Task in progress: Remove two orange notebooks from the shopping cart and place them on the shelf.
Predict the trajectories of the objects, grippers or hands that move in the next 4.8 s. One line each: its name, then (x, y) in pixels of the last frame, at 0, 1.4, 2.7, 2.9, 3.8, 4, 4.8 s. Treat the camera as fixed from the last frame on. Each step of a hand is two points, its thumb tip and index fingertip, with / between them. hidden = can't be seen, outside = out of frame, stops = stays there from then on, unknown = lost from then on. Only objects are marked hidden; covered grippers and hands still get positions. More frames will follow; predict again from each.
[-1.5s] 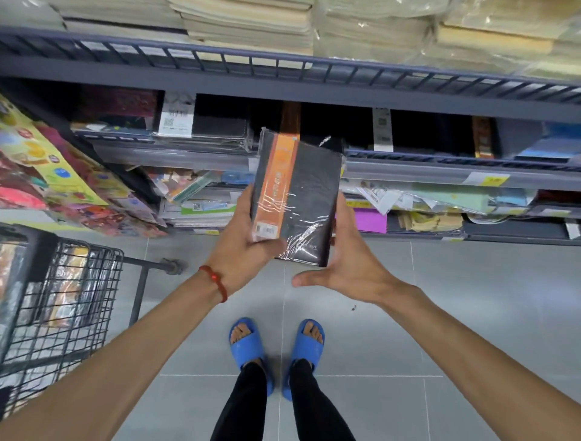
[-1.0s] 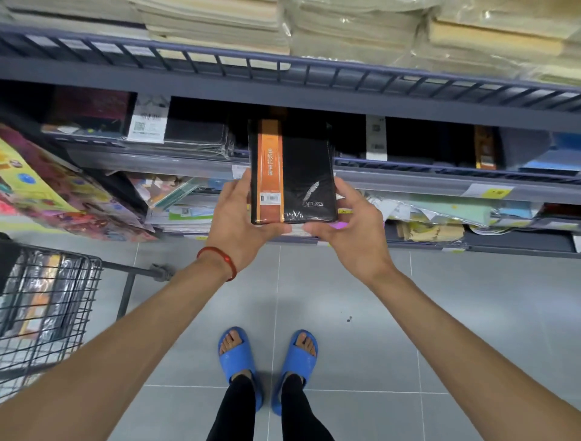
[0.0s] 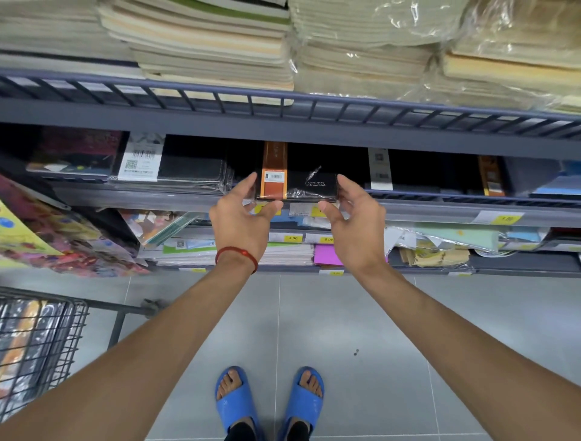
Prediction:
left hand: (280, 201)/(254, 172) outside outside outside outside outside outside
right hand: (322, 203)/(338, 175) outside outside outside outside outside outside

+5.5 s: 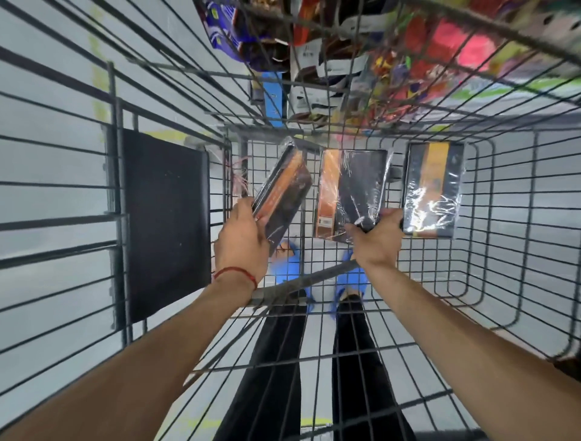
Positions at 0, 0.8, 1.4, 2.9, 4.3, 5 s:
black notebook with orange side band and feather logo: (282, 194) outside outside outside outside outside
black notebook with orange side band and feather logo: (352, 195) outside outside outside outside hidden
left hand: (260, 216)/(252, 201) (539, 334)/(486, 293) unknown
right hand: (349, 223)/(378, 214) outside outside outside outside outside

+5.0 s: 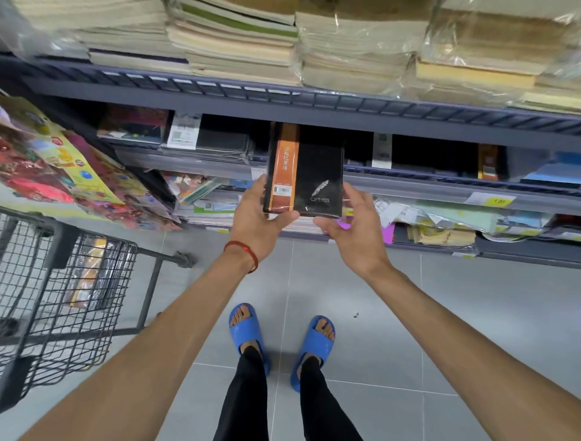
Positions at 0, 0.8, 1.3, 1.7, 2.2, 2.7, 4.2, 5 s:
black notebook with orange side band and feather logo: (305, 171) (303, 149) (304, 144) stops
left hand: (299, 211)/(282, 178) (288, 174)/(266, 153) (282, 168)/(262, 151) (265, 236)/(260, 210) (196, 371)/(177, 315) outside outside (86, 287)/(73, 284)
right hand: (314, 218)/(331, 184) (310, 175)/(336, 156) (320, 178)/(342, 160) (297, 230)/(307, 218) (245, 367)/(278, 324) outside outside (45, 303)/(59, 290)

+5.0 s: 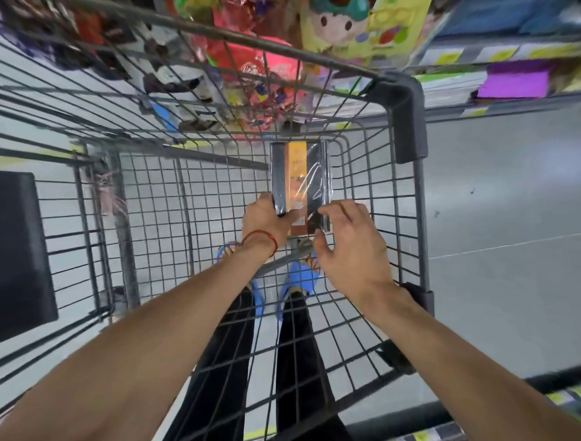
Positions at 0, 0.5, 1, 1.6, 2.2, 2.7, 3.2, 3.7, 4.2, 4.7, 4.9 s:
small black notebook with orange center band: (300, 186) (257, 190) (242, 199) (247, 204) (244, 194) outside outside outside outside outside outside
small black notebook with orange center band: hidden (305, 187) (300, 196) (305, 204) (364, 216) outside outside outside outside outside outside
left hand: (303, 209)/(279, 211) (243, 213)/(235, 208) (224, 221)/(217, 213) (231, 225)/(225, 219) (204, 224)/(203, 205) (552, 340)/(558, 318) outside outside outside outside outside
right hand: (321, 230)/(322, 212) (310, 224)/(324, 206) (296, 222)/(326, 212) (311, 231)/(327, 226) (365, 259)/(376, 243) outside outside outside outside outside outside

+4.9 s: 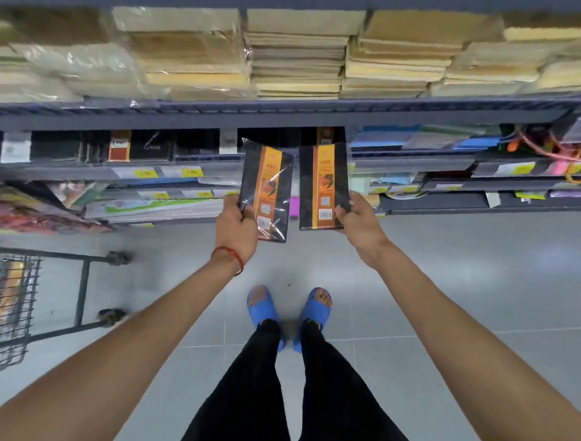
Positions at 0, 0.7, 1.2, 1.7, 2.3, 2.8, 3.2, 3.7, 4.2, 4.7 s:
small black notebook with orange center band: (266, 192) (273, 183) (277, 174) (303, 170) (325, 162) (328, 151) (328, 143) (323, 139) stops
small black notebook with orange center band: (324, 186) (325, 163) (325, 145) (337, 147) hidden hidden hidden hidden hidden hidden
left hand: (245, 205)/(249, 203) (257, 199)/(260, 198) (261, 190)/(264, 191) (291, 183)/(293, 180) (341, 200)/(323, 164) (328, 181)/(314, 156) (328, 164)/(303, 144) (312, 171)/(300, 149) (261, 228)/(249, 212) (184, 379)/(160, 355)
right hand: (339, 208)/(331, 196) (317, 196)/(336, 167) (321, 166)/(346, 147) (339, 181)/(340, 171) (333, 197)/(343, 166) (337, 179)/(345, 155) (335, 166)/(349, 145) (340, 177)/(348, 162) (303, 236)/(317, 219) (242, 371)/(257, 329)

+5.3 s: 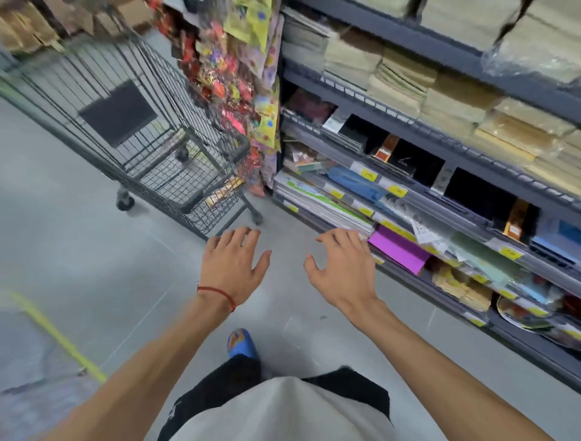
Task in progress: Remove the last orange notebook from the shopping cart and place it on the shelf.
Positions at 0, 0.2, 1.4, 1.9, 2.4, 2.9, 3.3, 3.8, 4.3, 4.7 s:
small black notebook with orange center band: (224, 191) (224, 191) (224, 191) (225, 190) (221, 189) (194, 166) (195, 157) (241, 195) (348, 237) (440, 243)
left hand: (266, 250)/(253, 237) (209, 216)/(200, 207) (169, 151)/(172, 150) (182, 179)/(186, 177) (181, 179)/(187, 178) (179, 166)/(186, 161) (174, 155)/(183, 149) (221, 195)/(225, 184) (327, 234)/(336, 223) (421, 237)/(426, 229)
right hand: (311, 257)/(322, 243) (252, 226)/(266, 217) (185, 161)/(195, 160) (208, 195)/(225, 198) (211, 195)/(216, 197) (182, 171)/(185, 166) (178, 165)/(186, 159) (232, 211)/(235, 202) (343, 255)/(348, 246) (438, 263)/(449, 253)

